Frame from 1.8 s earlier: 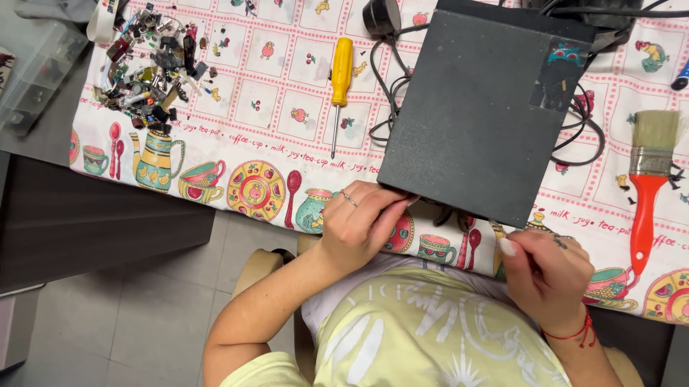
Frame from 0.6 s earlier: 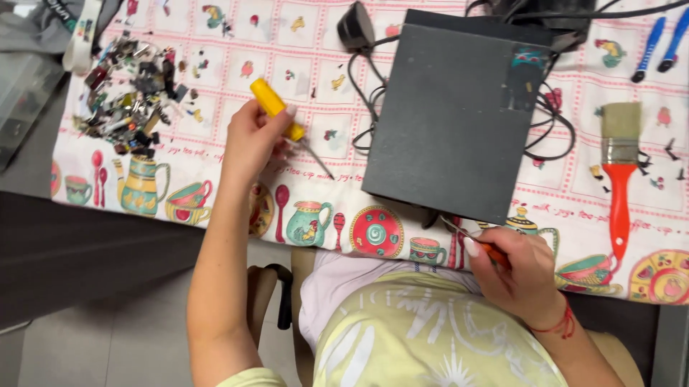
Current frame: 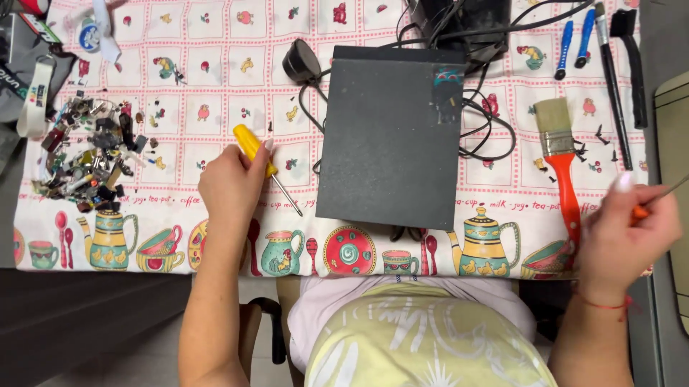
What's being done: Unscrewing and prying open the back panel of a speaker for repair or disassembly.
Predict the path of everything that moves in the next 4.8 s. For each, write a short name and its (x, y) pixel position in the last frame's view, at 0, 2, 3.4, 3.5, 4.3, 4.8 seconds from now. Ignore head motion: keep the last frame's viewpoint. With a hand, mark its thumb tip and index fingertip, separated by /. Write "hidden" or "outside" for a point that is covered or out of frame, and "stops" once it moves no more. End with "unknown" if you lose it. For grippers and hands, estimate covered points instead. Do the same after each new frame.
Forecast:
yellow-handled screwdriver: (266, 167) (255, 174) (255, 261) (253, 256) (250, 235) (249, 233)
orange-handled screwdriver: (644, 209) hidden (403, 238) (388, 237) (419, 247) (399, 250)
left hand: (266, 144)/(244, 174) (245, 144)/(230, 150) (260, 263)/(231, 257) (255, 254)/(229, 250) (249, 231)/(226, 228) (249, 229)/(227, 226)

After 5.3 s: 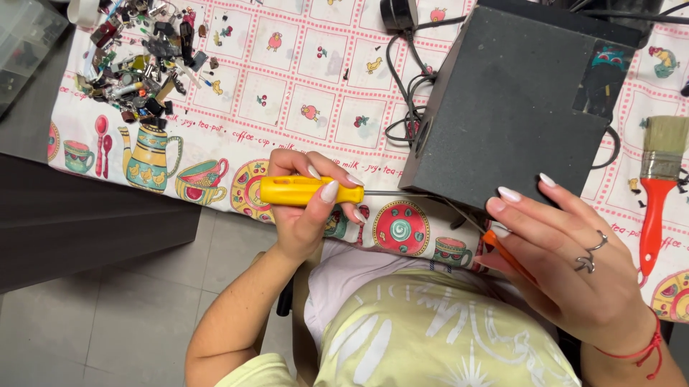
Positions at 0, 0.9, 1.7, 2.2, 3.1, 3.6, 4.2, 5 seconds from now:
yellow-handled screwdriver: (336, 192) (339, 204) (337, 186) (340, 180) (324, 182) (335, 114) (324, 100) (324, 100)
orange-handled screwdriver: (495, 243) (495, 245) (499, 230) (502, 221) (500, 216) (490, 234) (500, 223) (492, 218)
left hand: (333, 185)/(307, 176) (334, 197)/(308, 191) (336, 168)/(316, 168) (342, 161)/(322, 157) (322, 159)/(303, 158) (349, 139)/(352, 125) (374, 154)/(371, 119) (461, 205)/(442, 168)
right hand: (492, 255)/(496, 234) (486, 255)/(499, 240) (495, 248)/(505, 233) (495, 234)/(507, 224) (494, 217)/(527, 214) (490, 234)/(487, 211) (533, 248)/(516, 219) (512, 226)/(519, 201)

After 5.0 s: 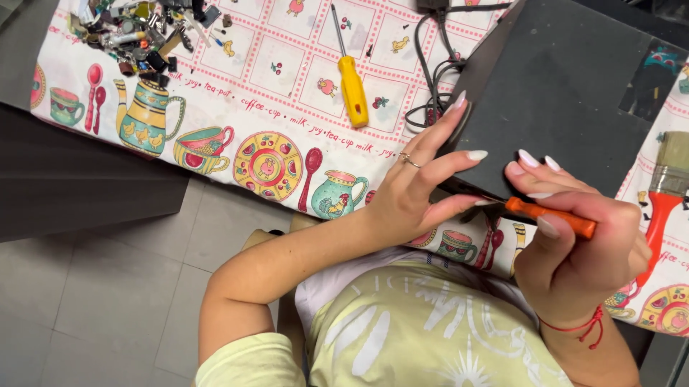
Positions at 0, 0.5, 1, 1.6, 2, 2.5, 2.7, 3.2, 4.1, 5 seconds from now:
orange-handled screwdriver: (530, 211) (541, 203) (530, 239) (528, 213) (526, 208) (557, 225) (536, 232) (531, 210) (586, 257) (485, 259)
right hand: (558, 219)/(558, 195) (591, 192)/(572, 180) (558, 282)/(542, 240) (560, 229)/(550, 203) (562, 212)/(548, 191) (615, 263)/(559, 208) (562, 264)/(530, 214) (567, 227)/(549, 198) (660, 328)/(596, 260) (455, 282)/(478, 258)

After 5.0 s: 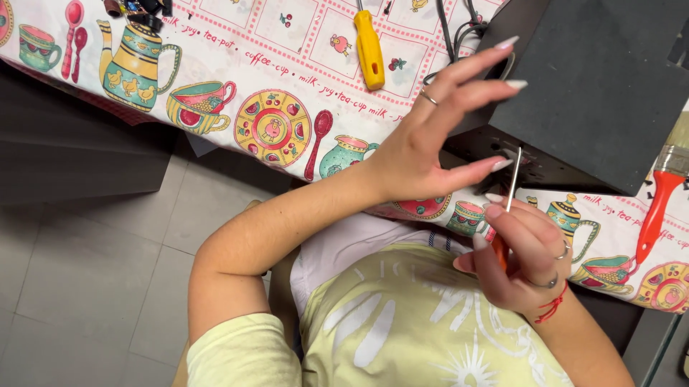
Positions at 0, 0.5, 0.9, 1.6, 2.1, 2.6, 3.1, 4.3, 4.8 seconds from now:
black speaker box: (587, 86) (580, 80) (576, 78) (579, 82) (594, 64) (614, 37) (604, 46) (610, 45) (611, 47)
orange-handled screwdriver: (504, 224) (609, 257) (650, 229) (598, 298) (617, 257) (671, 227) (686, 205) (656, 176) (610, 186)
left hand: (503, 157)/(514, 92) (490, 155)/(486, 58) (483, 159)/(496, 51) (490, 155)/(507, 93) (555, 82)/(568, 31) outside (589, 11)/outside (597, 17)/outside (594, 23)/outside
right hand: (469, 249)/(498, 222) (621, 323)/(623, 289) (682, 310)/(670, 264) (611, 301)/(581, 284) (637, 264)/(608, 266) (674, 213)/outside (677, 192)/outside (632, 172)/(653, 178) (612, 192)/(606, 178)

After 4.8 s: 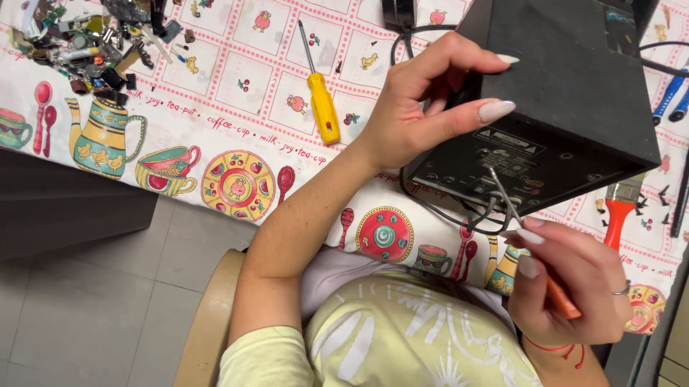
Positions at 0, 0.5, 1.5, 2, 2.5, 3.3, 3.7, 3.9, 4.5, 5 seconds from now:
black speaker box: (540, 102) (538, 102) (540, 115) (534, 136) (531, 140) (521, 140) stops
orange-handled screwdriver: (535, 249) (561, 220) (555, 208) (510, 247) (511, 251) (484, 230) (474, 229) (478, 223) (487, 214) (491, 209)
left hand: (498, 110)/(502, 72) (498, 116)/(501, 75) (474, 162)/(479, 118) (442, 209)/(453, 165) (433, 215)/(446, 164) (449, 218)/(443, 163) (452, 216)/(446, 163) (451, 217)/(448, 163) (456, 220)/(448, 163) (457, 220)/(449, 163)
right hand: (535, 257)/(534, 240) (571, 227)/(589, 228) (607, 227)/(630, 200) (537, 266)/(550, 261) (533, 278)/(536, 270) (481, 248)/(506, 246) (472, 242)/(495, 236) (480, 221)/(509, 225) (488, 212)/(516, 219) (479, 207)/(509, 210)

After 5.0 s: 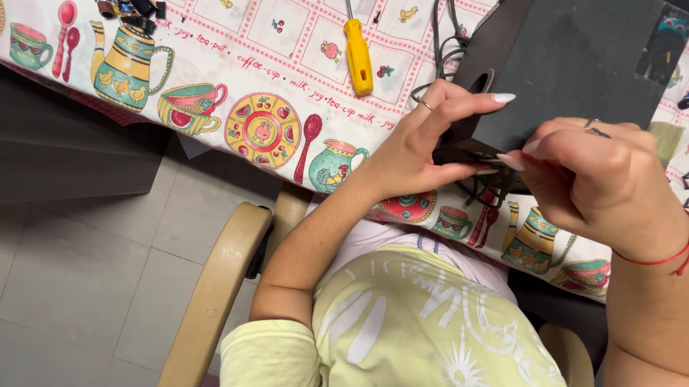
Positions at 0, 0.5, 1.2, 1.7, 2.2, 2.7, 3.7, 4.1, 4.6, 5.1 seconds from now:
black speaker box: (573, 77) (571, 79) (566, 87) (579, 81) (587, 82) (624, 59) (645, 38) (688, 0) outside (637, 1)
orange-handled screwdriver: (527, 158) (540, 149) (550, 144) (551, 147) (649, 201) (687, 232) (638, 176) (615, 183) stops
left hand: (491, 169)/(495, 100) (488, 169)/(495, 101) (467, 139)/(500, 98) (461, 129)/(501, 98) (480, 155)/(500, 101) (533, 86)/(542, 45) outside outside outside outside
right hand: (515, 156)/(546, 158) (518, 152)/(547, 128) (515, 139)/(558, 118) (515, 151)/(549, 121) outside/(662, 193) outside (640, 196)/(649, 180) (587, 222)/(627, 207) (579, 215)/(630, 201) (576, 222)/(625, 205)

